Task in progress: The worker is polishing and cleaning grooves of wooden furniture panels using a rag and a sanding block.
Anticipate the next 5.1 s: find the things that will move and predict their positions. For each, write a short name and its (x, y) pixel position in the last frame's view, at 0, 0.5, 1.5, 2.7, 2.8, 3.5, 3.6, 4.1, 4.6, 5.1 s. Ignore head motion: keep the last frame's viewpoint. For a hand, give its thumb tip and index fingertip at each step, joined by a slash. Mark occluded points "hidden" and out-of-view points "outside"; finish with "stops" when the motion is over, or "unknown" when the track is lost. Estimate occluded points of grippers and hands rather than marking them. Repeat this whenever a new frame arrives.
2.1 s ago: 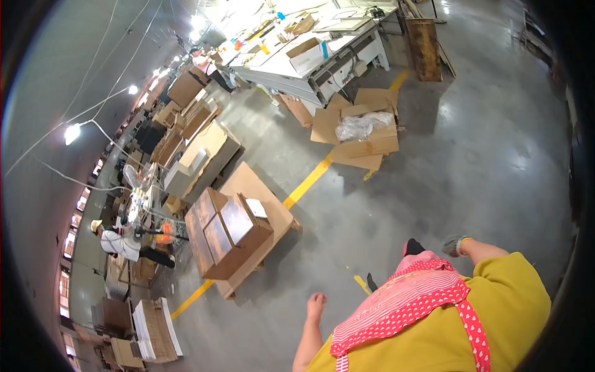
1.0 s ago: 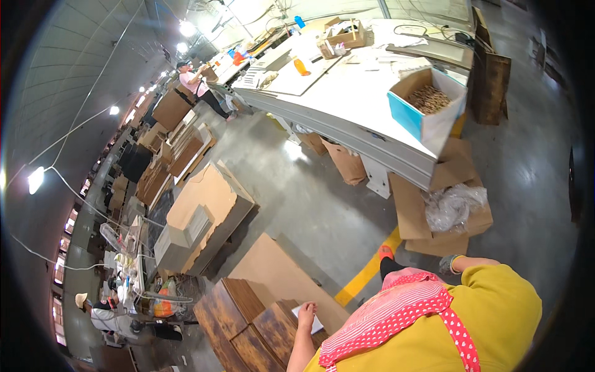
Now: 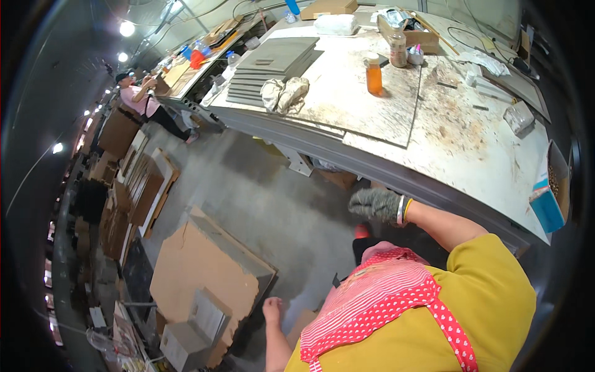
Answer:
stack of grey wooden panels: (271, 67) (271, 67) (271, 67) (292, 82) (293, 83) (276, 74) (276, 73) (280, 70) (274, 65) (266, 71)
stained off-white rag: (284, 95) (289, 91) (281, 75) (333, 75) (333, 75) (345, 85) (357, 90) (251, 59) (250, 62) (250, 57)
left hand: (277, 297)/(280, 298) (256, 257)/(258, 259) (261, 61)/(263, 55) (256, 58)/(263, 58) (257, 57)/(264, 57) (257, 54)/(262, 54) (262, 50)/(266, 49) (276, 53)/(275, 47) stops
right hand: (357, 213)/(354, 208) (265, 107)/(266, 91) (267, 82)/(266, 77) (336, 77)/(341, 76) (337, 79)/(342, 77) (341, 93)/(351, 86) (354, 97)/(363, 92) (244, 72)/(244, 68) (239, 76)/(240, 74) (251, 63)/(253, 58)

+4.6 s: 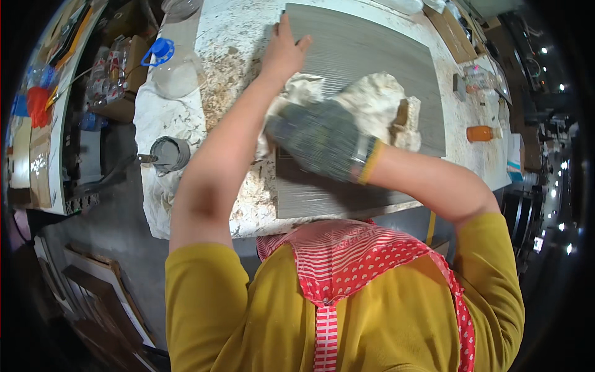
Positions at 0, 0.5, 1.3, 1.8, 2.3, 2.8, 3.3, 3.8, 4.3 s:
stack of grey wooden panels: (361, 93) (350, 114) (342, 111) (328, 114) (355, 110) stops
stained off-white rag: (349, 110) (368, 100) (449, 117) (439, 142) (436, 142) (459, 169) (466, 165) (463, 162) (457, 171)
small bottle of orange liquid: (482, 134) (482, 134) (482, 134) (482, 134) (482, 134) (480, 126) (468, 151) (462, 144) (470, 145)
left hand: (306, 39)/(280, 16) (299, 40)/(274, 20) (297, 40)/(274, 20) (272, 41)/(251, 21) (420, 87)/(434, 74) (478, 134)/(475, 113) (453, 149)/(465, 141) (448, 142)/(458, 136) (459, 146)/(468, 134)
right hand: (296, 148)/(280, 134) (372, 121)/(368, 102) (501, 119)/(496, 102) (456, 133)/(451, 128) (439, 146)/(449, 140) (465, 180)/(463, 170) (470, 166)/(468, 157) (467, 166)/(465, 157) (461, 177)/(459, 165)

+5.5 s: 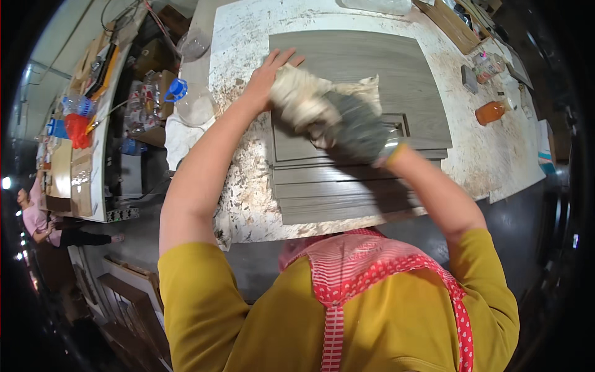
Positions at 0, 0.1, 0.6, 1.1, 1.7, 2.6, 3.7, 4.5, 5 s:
stack of grey wooden panels: (358, 116) (358, 116) (358, 116) (358, 116) (358, 116) (358, 116) (348, 155) (343, 151) (335, 121)
stained off-white rag: (316, 104) (302, 116) (320, 109) (316, 105) (325, 132) (469, 129) stops
left hand: (296, 84)/(303, 65) (304, 74)/(308, 55) (304, 73)/(308, 57) (304, 76)/(309, 60) (303, 76)/(308, 60) (323, 39)/(320, 29) (336, 81)/(315, 90) (310, 73)/(295, 78) (278, 75)/(273, 90)
right hand: (327, 140)/(321, 130) (302, 150)/(299, 132) (305, 147)/(302, 133) (301, 139)/(298, 131) (320, 148)/(314, 141) (466, 126)/(474, 116) (425, 154)/(418, 139) (396, 217)/(384, 220) (411, 143)/(402, 154)

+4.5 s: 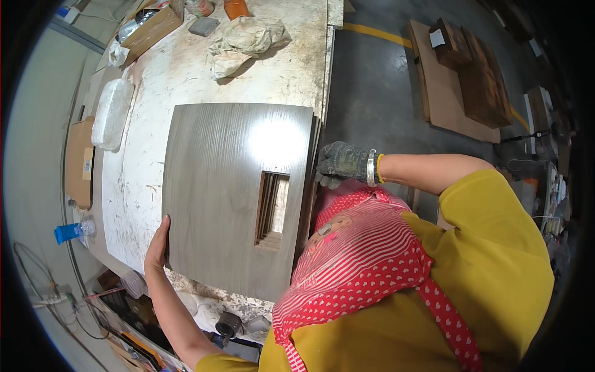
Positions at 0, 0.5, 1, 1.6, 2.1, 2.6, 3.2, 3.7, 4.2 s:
stack of grey wooden panels: (240, 197) (212, 197) (213, 182) (222, 178) (224, 171) (238, 176) (233, 172) stops
left hand: (165, 215)/(172, 218) (163, 243)/(178, 242) (187, 254)/(204, 243) (138, 220)/(158, 210) (199, 258)/(211, 236) (226, 262)/(226, 246) (277, 260)/(246, 261) (263, 278)/(247, 272) (275, 259)/(257, 263)
right hand: (316, 162)/(316, 176) (244, 124)/(254, 136) (208, 106)/(205, 104) (178, 97)/(187, 111) (246, 107)/(241, 121) (279, 104)/(260, 95) (309, 122)/(285, 101) (319, 127)/(286, 99) (308, 131)/(286, 106)

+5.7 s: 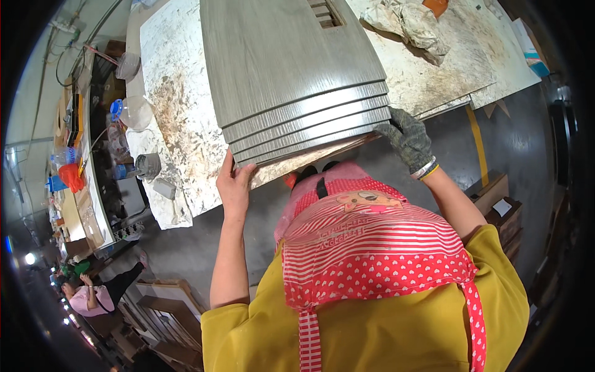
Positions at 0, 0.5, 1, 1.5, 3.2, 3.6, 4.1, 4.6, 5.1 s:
stack of grey wooden panels: (297, 70) (295, 73) (293, 74) (292, 67) (278, 40) stops
grey sanding block: (164, 188) (164, 188) (164, 188) (164, 188) (156, 189) (156, 186) (148, 155) (134, 165) (141, 167)
left hand: (251, 166)/(232, 149) (253, 166)/(235, 150) (257, 166)/(233, 149) (261, 167)/(234, 146) (131, 178)/(136, 185) (136, 170)/(138, 173) (122, 161)/(127, 165) (124, 159)/(129, 164) (128, 175)/(131, 176)
right hand: (378, 128)/(383, 112) (376, 128)/(381, 110) (371, 129)/(379, 106) (372, 133)/(379, 100) (170, 200)/(169, 185) (166, 191)/(166, 182) (155, 152)/(156, 143) (153, 156)/(136, 156) (150, 155)/(149, 160)

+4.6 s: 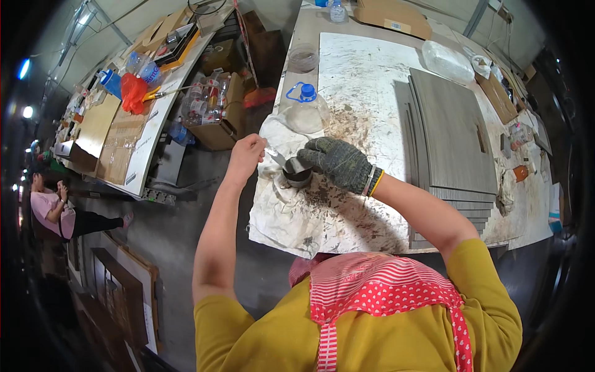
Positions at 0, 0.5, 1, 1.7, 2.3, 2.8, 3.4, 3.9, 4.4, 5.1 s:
grey sanding block: (299, 164) (322, 176) (315, 182) (318, 184) (318, 178) (329, 179) (475, 247) (478, 247) (437, 255) (411, 253)
thin metal spatula: (276, 156) (276, 164) (288, 173) (292, 177) (285, 175) (288, 177) hidden hidden hidden hidden
left hand: (266, 141)/(266, 150) (258, 160)/(259, 164) (271, 181)/(272, 184) (273, 190)/(273, 192) (267, 184)/(268, 188) (265, 179)/(264, 184) (367, 153)/(370, 141) (439, 139)/(441, 130) unknown
right hand: (319, 171)/(301, 156) (335, 172)/(318, 172) (326, 180)/(308, 181) (328, 183)/(314, 181) (325, 170)/(314, 172) (333, 185)/(326, 174) (471, 253)/(469, 240) (470, 250)/(476, 245) (427, 263)/(431, 252) (405, 255)/(403, 248)

